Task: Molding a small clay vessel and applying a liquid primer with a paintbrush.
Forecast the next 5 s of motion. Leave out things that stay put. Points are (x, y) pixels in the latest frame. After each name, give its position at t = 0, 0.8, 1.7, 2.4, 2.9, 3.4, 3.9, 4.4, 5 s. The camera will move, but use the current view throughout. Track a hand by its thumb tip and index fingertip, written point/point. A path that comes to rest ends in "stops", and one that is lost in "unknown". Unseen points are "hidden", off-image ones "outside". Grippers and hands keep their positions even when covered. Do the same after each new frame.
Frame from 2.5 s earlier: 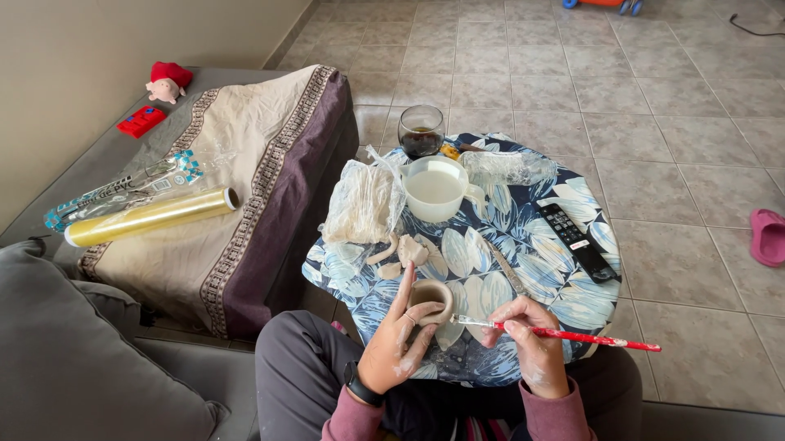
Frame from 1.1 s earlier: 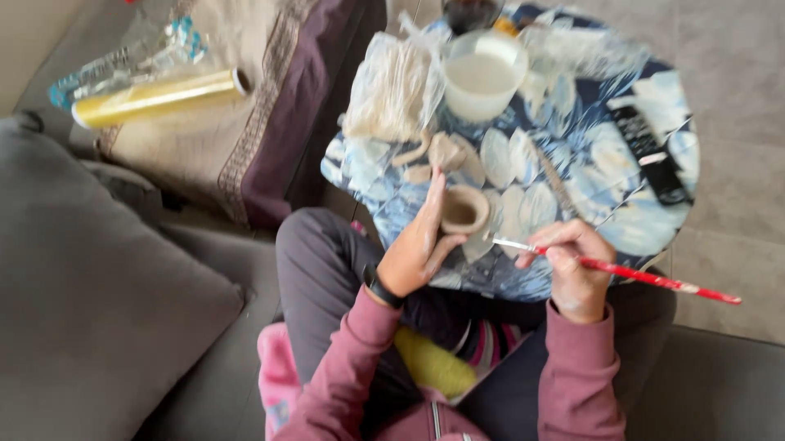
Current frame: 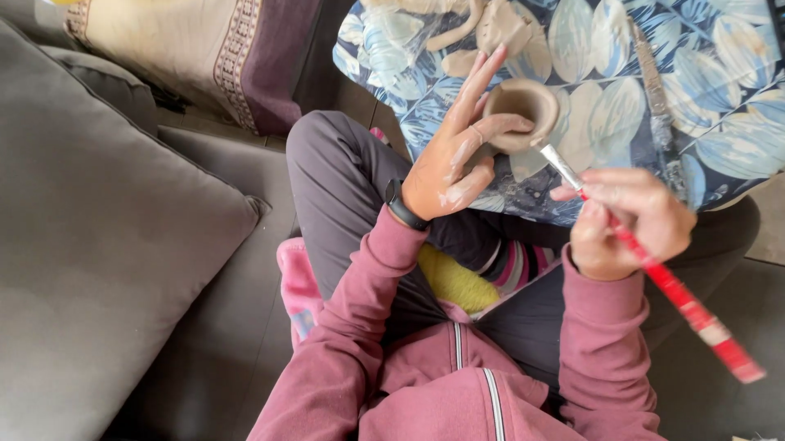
red paintbrush: (644, 260) (556, 255) (568, 259) (773, 231) outside outside outside (632, 239) (580, 236)
small clay vessel: (520, 116) (526, 111) (528, 113) (538, 107) (525, 128) (530, 133) (539, 107) (542, 97) (537, 98)
left hand: (478, 178)/(528, 133) (486, 170)/(532, 129) (522, 167)/(536, 130) (518, 142)/(553, 107) (532, 166)/(541, 131) (532, 164)/(545, 142) (525, 137)/(537, 78) (500, 134)/(543, 95) (486, 157)/(531, 118)
right hand: (594, 190)/(601, 190) (544, 195)/(541, 189) (557, 197)/(559, 192) (749, 153)/outside outside outside outside (613, 205)/(619, 201) (573, 208)/(561, 207)

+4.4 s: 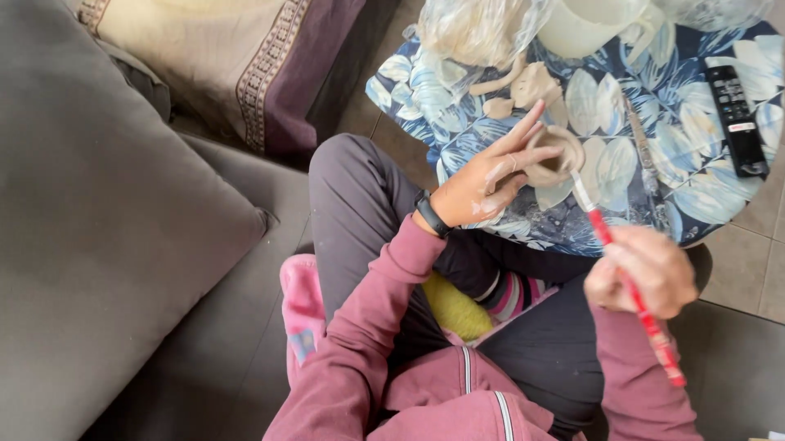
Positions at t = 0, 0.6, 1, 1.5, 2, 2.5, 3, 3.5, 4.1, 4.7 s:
red paintbrush: (626, 277) (578, 273) (611, 284) (632, 288) (621, 294) (624, 301) (620, 295) stops
small clay vessel: (552, 156) (548, 156) (553, 155) (550, 164) (553, 172) (542, 177) (545, 175) (540, 172) (533, 175) (531, 167)
left hand: (509, 182)/(558, 153) (498, 199)/(544, 170) (519, 192)/(554, 154) (532, 183)/(527, 182) (574, 208)/(544, 175) (514, 197)/(529, 183) (553, 206)/(532, 192) (554, 197)/(526, 191) (502, 198)/(521, 191) (524, 195)/(525, 185)
right hand: (609, 248)/(614, 245) (572, 250)/(565, 246) (599, 259)/(599, 259) (621, 268)/(628, 263) (606, 270)/(612, 262) (607, 277)/(614, 269) (604, 276)/(610, 268) (604, 277)/(609, 268) (597, 275)/(603, 267) (595, 275)/(600, 266)

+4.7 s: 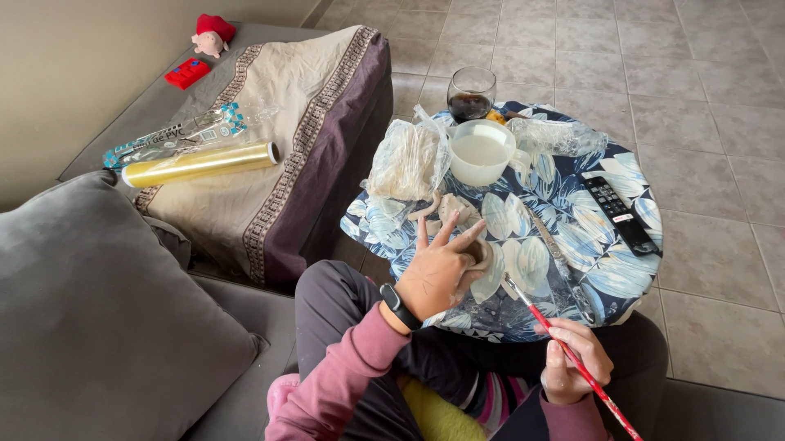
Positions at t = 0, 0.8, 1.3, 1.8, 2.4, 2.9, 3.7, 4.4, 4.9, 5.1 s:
red paintbrush: (573, 358) (572, 353) (533, 356) (534, 360) (552, 358) (557, 368) (558, 371) (544, 357) stops
left hand: (473, 277)/(473, 269) (477, 293)/(489, 256) (462, 294)/(486, 262) (453, 301)/(483, 261) (491, 283)/(482, 259) (481, 278)/(478, 264) (480, 280)/(477, 247) (478, 296)/(460, 238) (491, 285)/(451, 238) (485, 290)/(461, 235)
right hand: (552, 340)/(553, 330) (553, 334)/(554, 326) (510, 337)/(510, 327) (513, 339)/(518, 331) (529, 338)/(528, 326) (532, 342)/(529, 330) (535, 346)/(533, 335) (536, 356)/(535, 347) stops

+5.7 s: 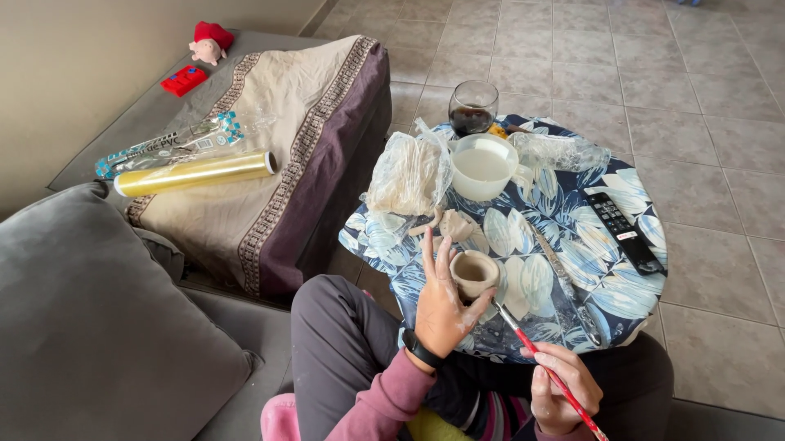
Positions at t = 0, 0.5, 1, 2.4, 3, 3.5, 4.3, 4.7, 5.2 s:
red paintbrush: (549, 371) (549, 377) (549, 373) (562, 368) stops
left hand: (492, 292)/(446, 235) (500, 302)/(455, 231) (483, 291)/(449, 233) (475, 302)/(464, 246) (473, 282)/(455, 235) (484, 303)/(457, 236) (478, 295)/(455, 235) (495, 304)/(448, 234) (479, 294)/(452, 235)
right hand: (537, 365)/(538, 356) (534, 373)/(535, 363) (538, 373)/(538, 361) (554, 372)/(556, 357) (553, 371)/(555, 356) (552, 368)/(553, 354) stops

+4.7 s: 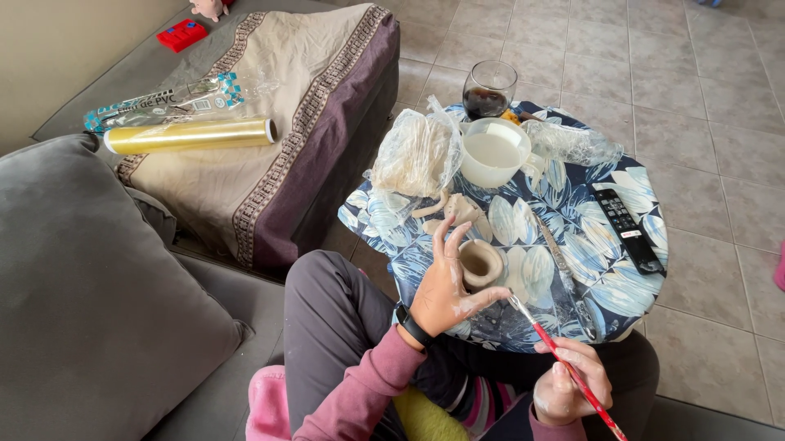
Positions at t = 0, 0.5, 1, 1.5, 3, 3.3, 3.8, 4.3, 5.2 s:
red paintbrush: (567, 365) (568, 364) (568, 364) (568, 365) (565, 363) (565, 362) (567, 363) (570, 366) (544, 377)
left hand: (510, 299)/(469, 223) (492, 287)/(472, 224) (509, 309)/(473, 225) (491, 284)/(461, 221) (489, 288)/(461, 223) (474, 277)/(464, 224) (473, 276)/(466, 228) (482, 289)/(466, 229) (464, 292)/(490, 267)
right hand: (559, 367)/(561, 354) (561, 365)/(563, 352) (561, 367)/(563, 353) (559, 365)/(564, 351) (556, 364)/(560, 350) (558, 364)/(563, 351) (560, 364)/(564, 351) (560, 364)/(564, 351) (520, 359)/(525, 349)

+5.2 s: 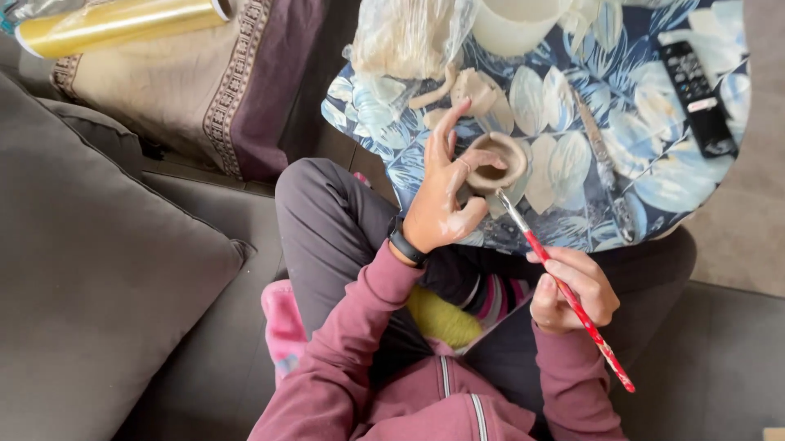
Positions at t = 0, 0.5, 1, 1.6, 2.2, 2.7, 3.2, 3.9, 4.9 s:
red paintbrush: (565, 289) (548, 287) (572, 280) (544, 287) (598, 313) (591, 307) (585, 303) stops
small clay vessel: (494, 163) (491, 164) (491, 166) (492, 162) (496, 175) (495, 179) (500, 178) (491, 179) (487, 185)
left hand: (473, 200)/(505, 168) (467, 204)/(499, 183) (469, 210)/(497, 185) (481, 200)/(499, 178) (521, 194)/(496, 185) (494, 209)/(500, 197) (514, 203)/(509, 175) (474, 209)/(489, 132) (487, 228)/(493, 115)
right hand: (538, 271)/(545, 259) (526, 264)/(532, 263) (551, 260)/(558, 257) (527, 262)/(533, 258) (575, 288)/(575, 275) stops

